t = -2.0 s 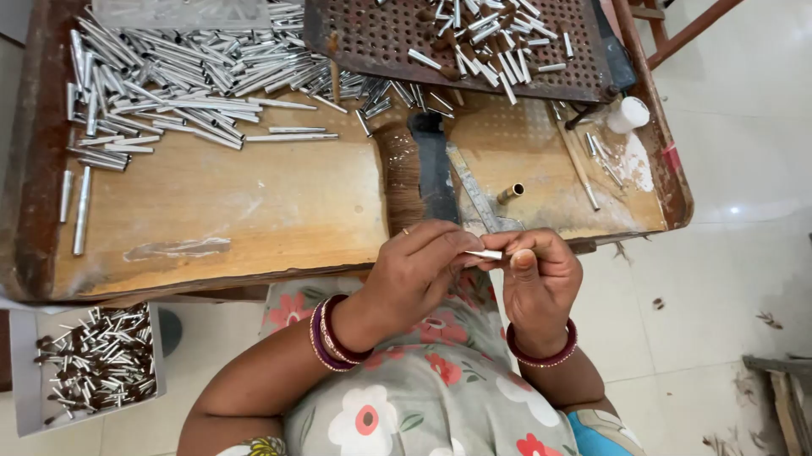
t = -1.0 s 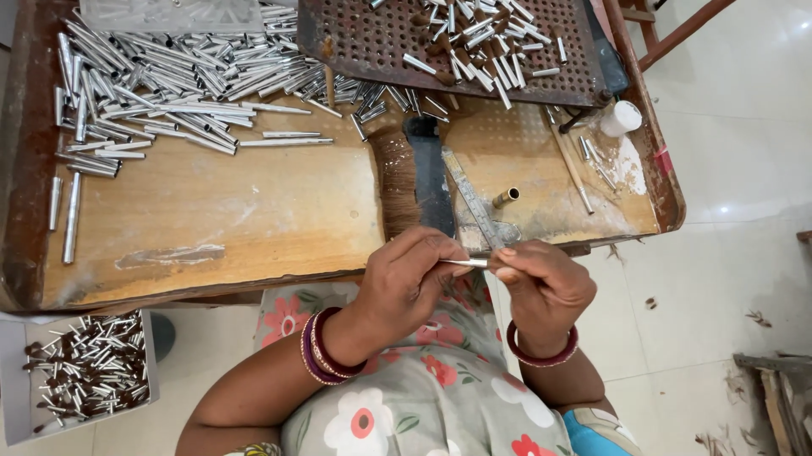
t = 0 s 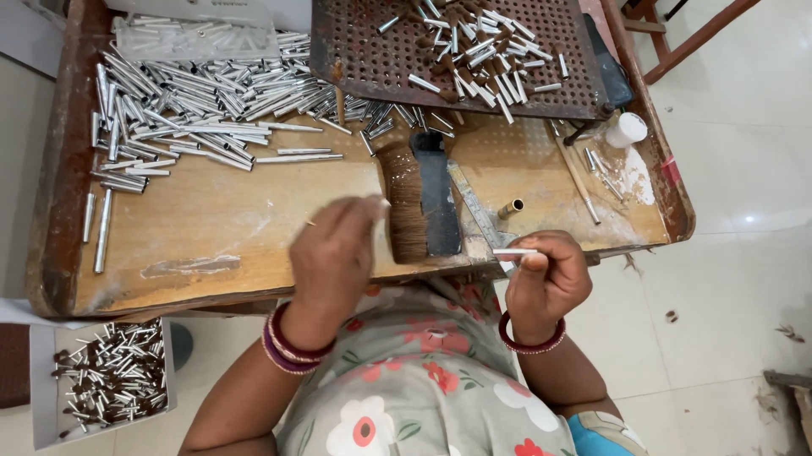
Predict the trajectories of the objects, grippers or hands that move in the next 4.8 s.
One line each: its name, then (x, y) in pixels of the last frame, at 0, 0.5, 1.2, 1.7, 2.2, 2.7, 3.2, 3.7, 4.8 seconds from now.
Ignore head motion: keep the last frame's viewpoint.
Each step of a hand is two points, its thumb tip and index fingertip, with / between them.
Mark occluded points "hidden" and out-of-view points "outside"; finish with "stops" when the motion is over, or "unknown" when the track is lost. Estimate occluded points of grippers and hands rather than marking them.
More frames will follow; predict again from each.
wooden-handled metal rod tool: (577, 175) (572, 171) (482, 257) (502, 218) (518, 187) stops
silver ferrule with bristles: (514, 252) (423, 222) (412, 215) (419, 221) (485, 278) (474, 288) (477, 279) (483, 282) (521, 284)
left hand: (368, 214)/(377, 202) (426, 234)/(426, 225) (407, 221)/(413, 210) (423, 229)/(419, 228) (467, 272)/(468, 252) (454, 258)/(457, 267) (478, 290)/(475, 285) (482, 283)/(486, 269) (481, 311)/(465, 296)
right hand: (532, 259)/(530, 245) (561, 178)/(571, 171) (508, 277)/(515, 271) (523, 250)/(529, 242) (480, 287)/(485, 268) (479, 302)/(483, 286) (479, 297)/(489, 294) (483, 296)/(505, 287) (530, 291)/(525, 280)

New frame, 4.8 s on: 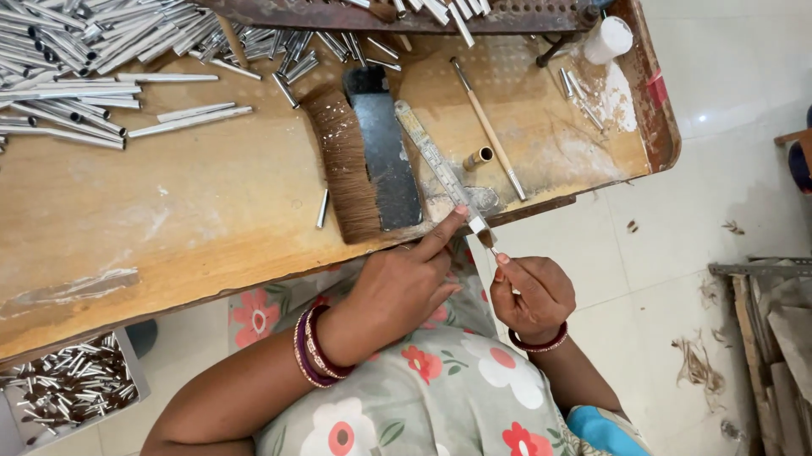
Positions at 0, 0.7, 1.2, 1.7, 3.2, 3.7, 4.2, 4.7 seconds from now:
silver ferrule with bristles: (499, 258) (452, 270) hidden hidden hidden hidden hidden hidden
short silver tube: (322, 209) (322, 209) (322, 209) (322, 209) (322, 209) (254, 164) (237, 146) (217, 127)
left hand: (454, 292)/(435, 276) (452, 269)/(444, 270) (249, 183)/(233, 160) (266, 189)/(260, 175) (335, 250)/(313, 186) (291, 197)/(264, 160) (242, 208)/(259, 137) (250, 180)/(244, 171)
right hand: (508, 264)/(503, 254) (453, 296)/(462, 271) outside outside (406, 245)/(418, 204) (357, 262)/(355, 209) (576, 169)/(587, 155) (629, 152)/(629, 149)

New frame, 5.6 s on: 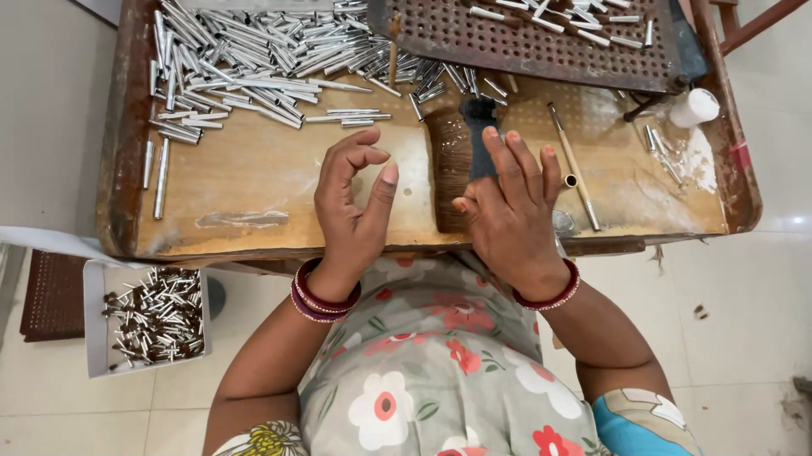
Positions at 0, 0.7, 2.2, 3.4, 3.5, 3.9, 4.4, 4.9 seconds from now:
brass cylinder mould: (566, 182) (566, 182) (566, 182) (566, 182) (566, 182) (560, 203) (564, 203) (568, 200)
left hand: (390, 167)/(381, 157) (425, 193)/(407, 147) (494, 214)/(489, 224) (522, 179)/(517, 119) (491, 173)/(473, 131) (430, 168)/(416, 172) (409, 172)/(404, 183) (405, 176)/(401, 195)
right hand: (463, 195)/(476, 196) (458, 213)/(459, 200) (577, 236)/(574, 226) (551, 222)/(601, 161) (545, 210)/(588, 157) (545, 205)/(567, 195) stops

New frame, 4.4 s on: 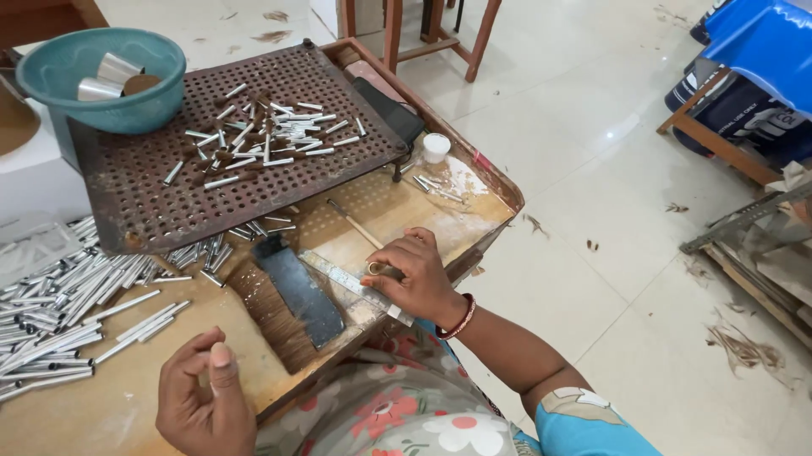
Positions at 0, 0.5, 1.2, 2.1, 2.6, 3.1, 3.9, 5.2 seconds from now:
brass cylinder mould: (382, 270) (383, 266) (368, 270) (329, 291) stops
tuft of brown bristles: hidden hidden hidden (364, 319) (362, 334) (389, 298) (373, 324) hidden
left hand: (223, 346)/(226, 357) (222, 352)/(232, 367) (234, 348)/(211, 344) (342, 327)/(350, 335) (329, 340)/(340, 345) (135, 334)/(142, 326) (356, 356)/(350, 344) (333, 365)/(325, 359)
right hand: (363, 283)/(374, 264) (362, 280)/(375, 264) (361, 275)/(370, 256) (375, 315)/(374, 308) (362, 325)/(371, 317) (388, 299)/(398, 286) (372, 320)/(376, 314) (378, 341)/(378, 320)

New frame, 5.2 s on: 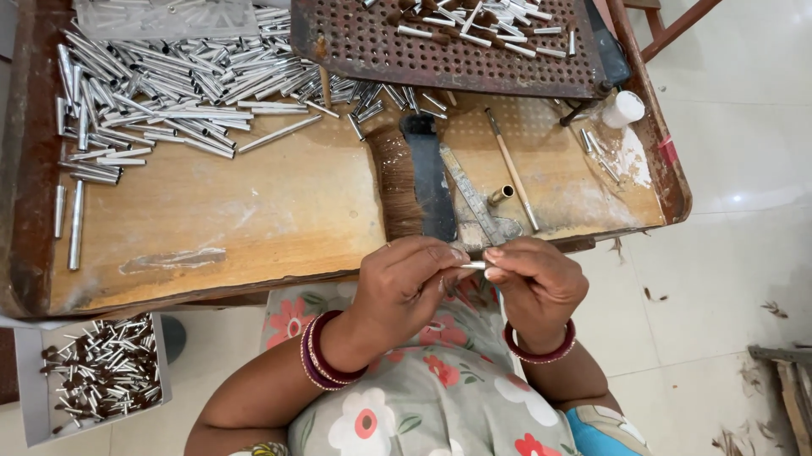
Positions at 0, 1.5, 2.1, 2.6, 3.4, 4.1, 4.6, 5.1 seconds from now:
wooden-handled metal rod tool: (511, 168) (470, 251) (534, 194) (568, 179) stops
silver ferrule: (473, 265) (401, 214) (405, 221) (476, 277) (465, 287) (488, 280) (518, 274) (503, 289)
left hand: (454, 268)/(456, 258) (399, 222)/(401, 211) (419, 231)/(406, 230) (459, 272)/(462, 257) (444, 257)/(448, 268) (486, 290)/(481, 283) (474, 310)/(462, 286) (495, 285)/(493, 282)
right hand: (492, 271)/(499, 252) (498, 267)/(507, 259) (549, 213)/(554, 205) (474, 289)/(477, 269) (470, 297)/(476, 288) (490, 303)/(504, 289) (530, 281)/(526, 271) (511, 292)/(516, 290)

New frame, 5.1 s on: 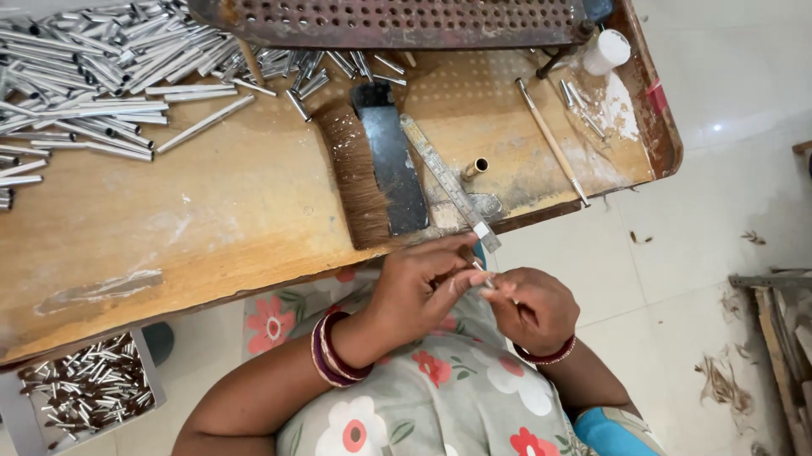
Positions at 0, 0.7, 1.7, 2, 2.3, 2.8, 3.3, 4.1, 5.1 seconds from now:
brass cylinder mould: (473, 170) (473, 170) (473, 170) (473, 170) (473, 170) (473, 170) (481, 176) (493, 187) (502, 184)
tuft of brown bristles: hidden hidden (366, 236) (384, 231) (410, 265) (485, 245) (495, 179) hidden hidden
left hand: (477, 277)/(475, 273) (380, 257)/(344, 173) (366, 249)/(360, 227) (366, 244)/(362, 230) (395, 263)/(387, 264) (421, 243)/(416, 253) (470, 191)/(489, 128) (372, 184)/(343, 159) (315, 201)/(312, 210)
right hand: (496, 279)/(501, 277) (453, 83)/(466, 48) (378, 230)/(385, 228) (393, 228)/(399, 221) (428, 261)/(441, 252) (479, 243)/(483, 237) (508, 171)/(504, 172) (474, 200)/(495, 160) (477, 199)/(487, 179)

